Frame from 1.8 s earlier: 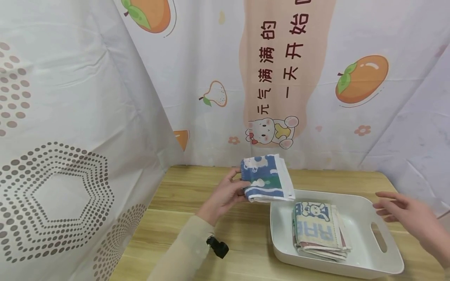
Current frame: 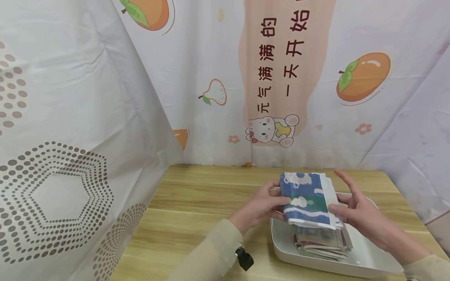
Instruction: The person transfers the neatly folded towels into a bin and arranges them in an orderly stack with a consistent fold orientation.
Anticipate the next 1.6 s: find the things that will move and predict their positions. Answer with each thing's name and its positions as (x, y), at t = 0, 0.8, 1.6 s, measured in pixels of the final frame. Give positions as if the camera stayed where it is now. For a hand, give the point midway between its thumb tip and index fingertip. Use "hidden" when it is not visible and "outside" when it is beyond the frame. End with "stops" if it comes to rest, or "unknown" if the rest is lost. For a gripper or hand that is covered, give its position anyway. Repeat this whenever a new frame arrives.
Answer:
folded blue patterned towel: (309, 199) (318, 209) (322, 221)
left hand: (289, 194) (301, 198) (310, 216)
right hand: (335, 189) (334, 201) (338, 216)

